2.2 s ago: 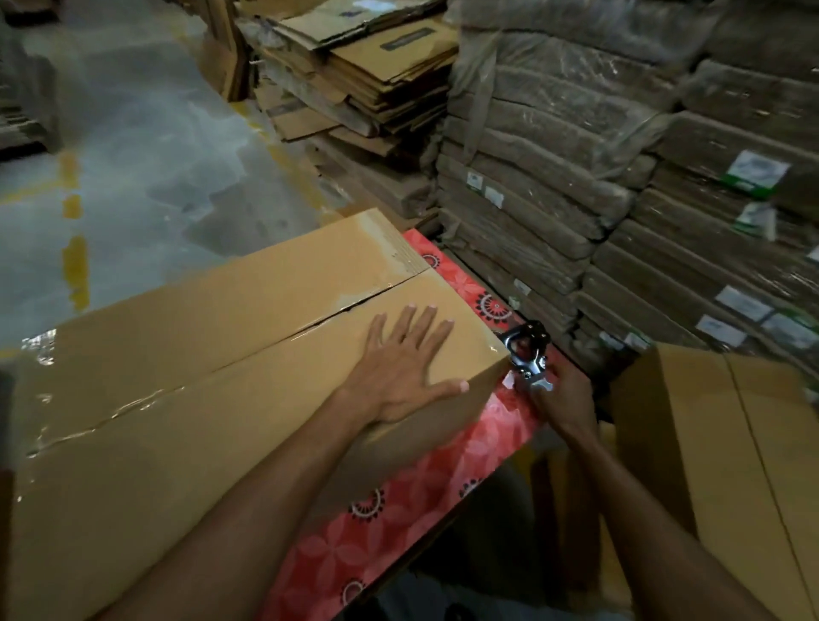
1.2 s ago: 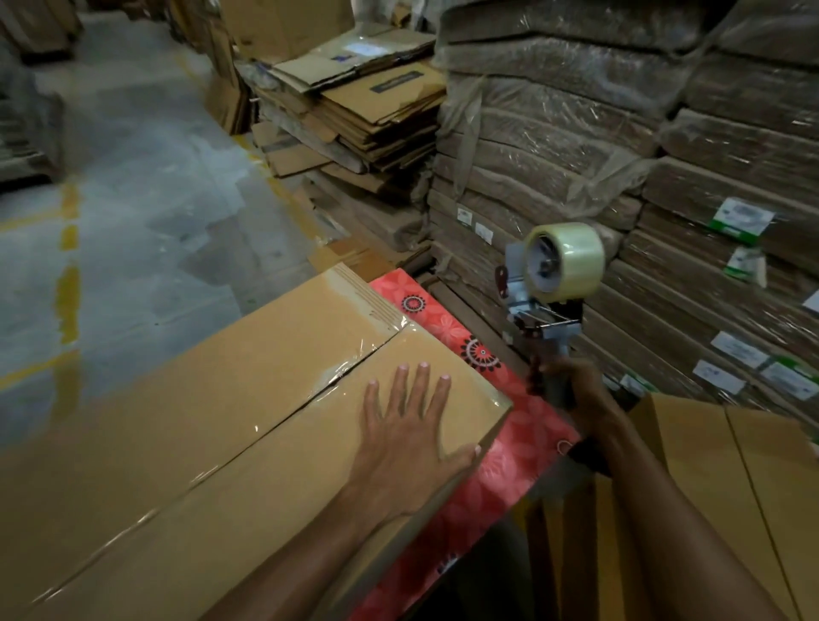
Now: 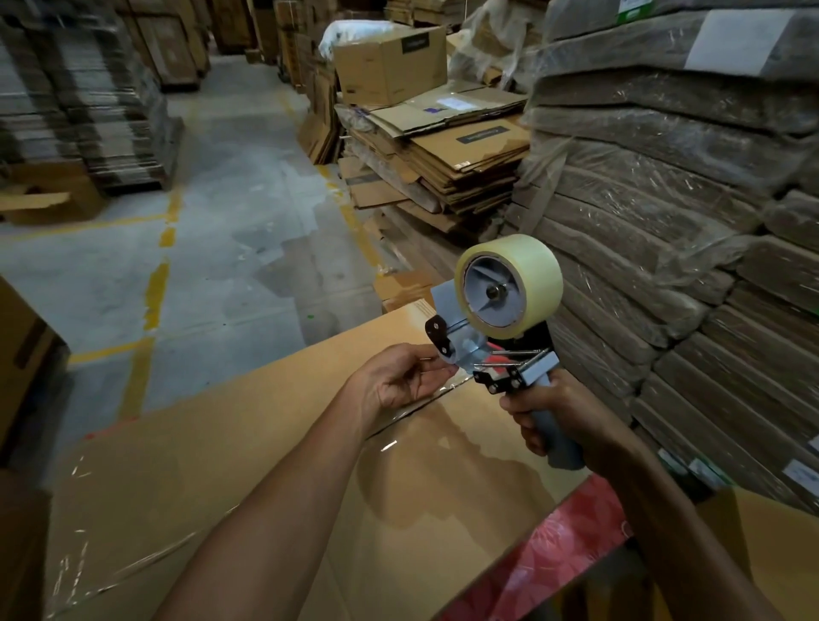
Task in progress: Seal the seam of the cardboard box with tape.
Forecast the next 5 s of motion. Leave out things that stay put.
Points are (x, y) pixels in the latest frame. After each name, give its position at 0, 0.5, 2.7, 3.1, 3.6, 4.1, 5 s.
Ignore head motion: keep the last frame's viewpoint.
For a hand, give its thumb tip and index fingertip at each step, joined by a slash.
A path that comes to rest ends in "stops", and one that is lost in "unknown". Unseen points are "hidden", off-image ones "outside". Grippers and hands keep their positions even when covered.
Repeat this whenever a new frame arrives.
handheld tape dispenser: (507, 338) (500, 330) (491, 330) (498, 331) (509, 333) (574, 396) (628, 474)
wide cardboard box: (326, 487) (326, 487) (326, 487) (326, 487) (307, 461) (303, 453) (298, 463)
left hand: (440, 360)/(453, 367) (425, 341)/(439, 342) (424, 313)/(424, 312) (461, 305)/(427, 293) (428, 309)/(402, 279) (466, 308)/(445, 290) (521, 375)/(491, 387)
right hand: (498, 407)/(512, 408) (500, 399)/(504, 396) (504, 388)/(514, 393) unknown

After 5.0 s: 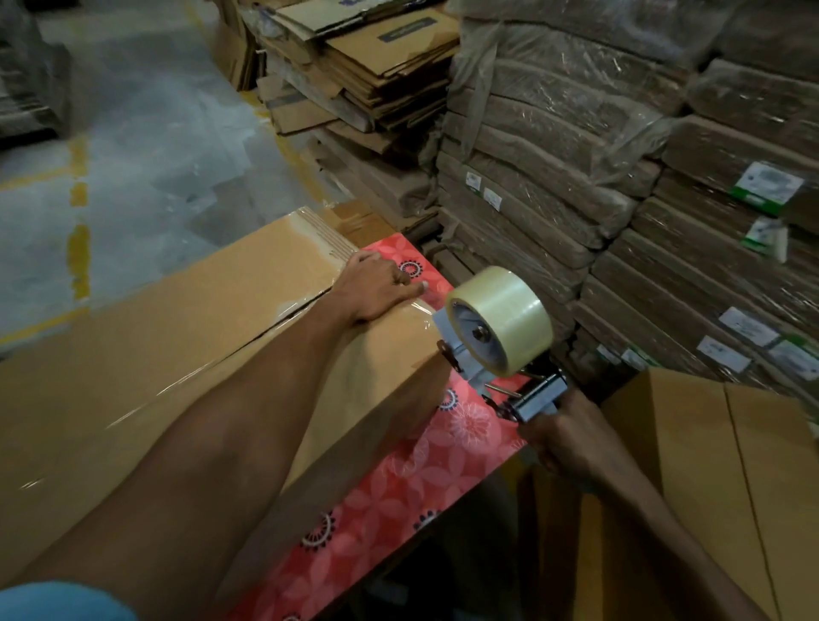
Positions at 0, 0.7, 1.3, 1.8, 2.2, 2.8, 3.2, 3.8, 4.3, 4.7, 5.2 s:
handheld tape dispenser: (502, 359) (520, 381) (516, 424) (492, 359) (490, 374) stops
wide cardboard box: (218, 403) (214, 402) (214, 402) (214, 402) (214, 402) (214, 402) (214, 402) (214, 402) (214, 402) (214, 402) (237, 406)
left hand: (426, 283)/(406, 302) (449, 314)/(447, 327) (463, 326)/(442, 327) (464, 336)/(442, 328) (458, 304)/(440, 287) (299, 222)/(296, 204) (301, 220)/(298, 201) (351, 261)/(347, 234) (281, 349)/(274, 314) (127, 454)/(112, 408) outside
right hand: (520, 440)/(523, 435) (534, 453)/(546, 451) (502, 492)/(512, 493) (493, 411)/(502, 406) (511, 351)/(512, 355) (301, 242)/(305, 216) (321, 261)/(326, 231) (355, 293)/(366, 260) (277, 338)/(268, 311) (216, 396)/(207, 357) (344, 299)/(360, 288)

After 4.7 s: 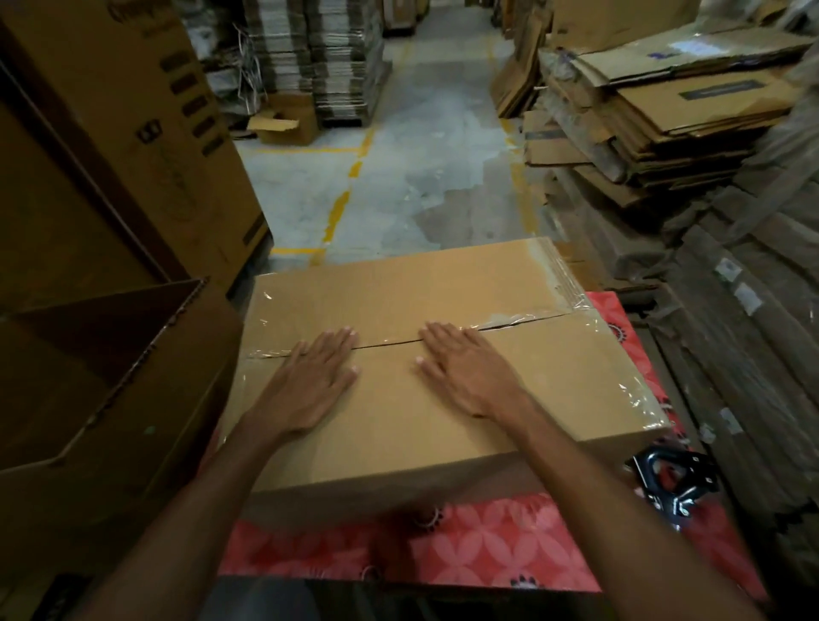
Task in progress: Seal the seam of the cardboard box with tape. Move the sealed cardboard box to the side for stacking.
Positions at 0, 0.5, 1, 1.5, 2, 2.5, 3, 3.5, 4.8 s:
wide cardboard box: (416, 378) (420, 374) (423, 384) (426, 381) (242, 270) outside outside outside hidden
left hand: (353, 368)/(355, 331) (274, 363)/(249, 328) (223, 457)/(242, 446) (234, 455)/(241, 438) outside outside outside outside outside
right hand: (422, 360)/(425, 327) (559, 335)/(574, 331) (605, 418)/(663, 413) (589, 413)/(645, 421) (449, 308)/(496, 296) (70, 285)/(173, 267) (47, 253)/(117, 249) (92, 258)/(169, 245) outside

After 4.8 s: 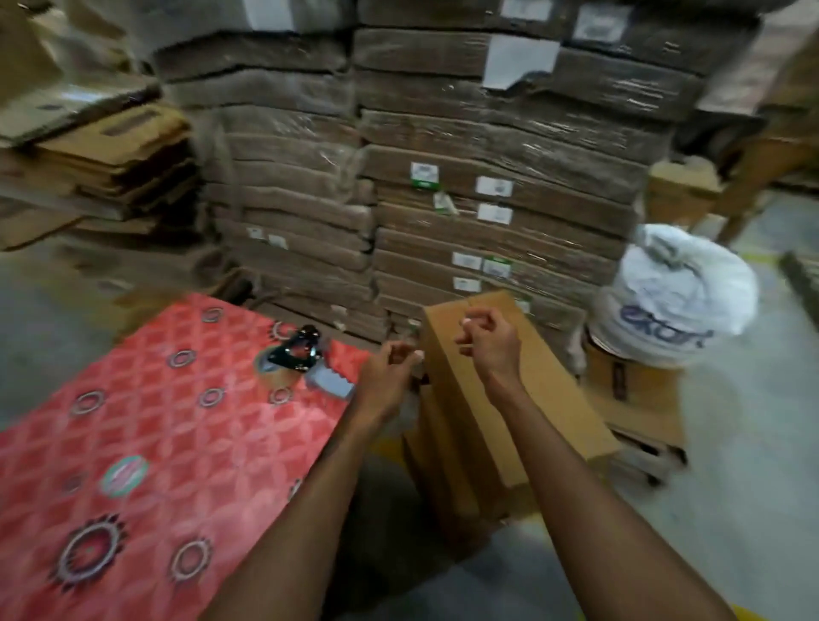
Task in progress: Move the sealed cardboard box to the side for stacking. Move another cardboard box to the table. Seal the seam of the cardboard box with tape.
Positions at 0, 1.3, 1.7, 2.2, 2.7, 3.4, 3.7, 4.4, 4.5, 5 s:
handheld tape dispenser: (299, 359) (299, 359) (299, 359) (299, 359) (299, 359) (293, 354) (247, 299) outside outside outside
long narrow cardboard box: (512, 397) (516, 341) (455, 238) (97, 332) (107, 447) (116, 434) (139, 422) (180, 395) stops
left hand: (419, 356)/(416, 352) (488, 342)/(463, 346) (420, 268)/(388, 270) (30, 477)/outside (97, 567)/(19, 617) (57, 471)/outside (90, 449)/outside outside outside outside
right hand: (468, 323)/(465, 319) (567, 332)/(580, 337) (533, 242)/(547, 244) (244, 331)/(269, 309) (219, 409)/(234, 394) (300, 380)/(320, 387) (274, 335)/(272, 332) (20, 378)/(30, 371) (3, 382)/(11, 372) (2, 387)/(15, 382)

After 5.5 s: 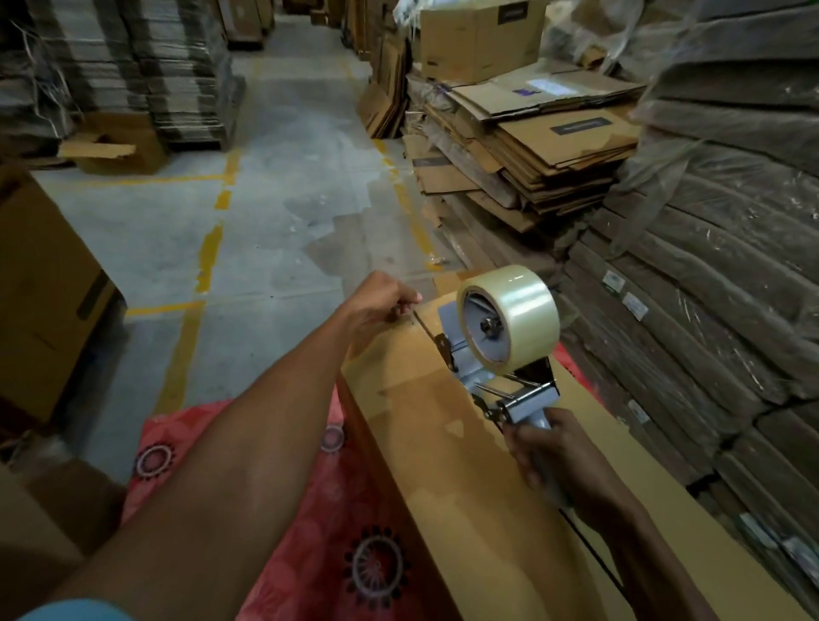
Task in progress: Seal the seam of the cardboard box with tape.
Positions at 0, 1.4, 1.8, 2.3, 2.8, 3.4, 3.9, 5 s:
handheld tape dispenser: (504, 361) (475, 352) (513, 395) (529, 419) (575, 483) (551, 460) (647, 566) outside
long narrow cardboard box: (512, 467) (512, 467) (512, 467) (512, 467) (502, 471) (487, 465) (480, 443) (497, 479)
left hand: (417, 302)/(415, 308) (417, 333)/(414, 319) (434, 311)/(418, 311) (451, 367)/(428, 306) (451, 314)/(412, 287) (479, 420)/(452, 337) (480, 356)/(437, 324) (549, 450)/(494, 401)
right hand: (511, 443)/(517, 449) (486, 419)/(494, 425) (534, 477)/(548, 486) (549, 510)/(554, 520) (597, 589)/(617, 610) (587, 575)/(586, 579) outside outside

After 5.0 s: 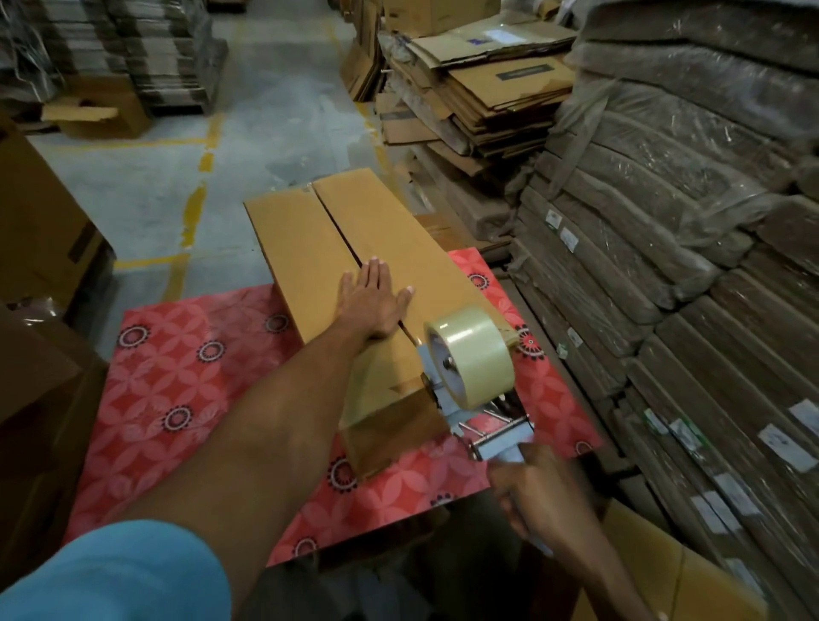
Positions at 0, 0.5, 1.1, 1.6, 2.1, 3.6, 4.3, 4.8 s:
handheld tape dispenser: (476, 397) (494, 444) (550, 453) (550, 380) (540, 384) stops
long narrow cardboard box: (371, 307) (377, 319) (377, 319) (380, 316) (379, 323) stops
left hand: (410, 287)/(380, 262) (447, 340)/(439, 303) (448, 380)/(455, 339) (460, 391)/(449, 337) (445, 414)/(431, 356) (321, 208)/(325, 193) (352, 271)/(352, 246) (376, 321)/(384, 289)
right hand: (490, 489)/(500, 492) (497, 526)/(513, 529) (521, 532)/(518, 524) (534, 430)/(552, 430) (546, 374)/(560, 393) (337, 271)/(348, 249) (364, 353)/(380, 317) (379, 388)/(394, 348)

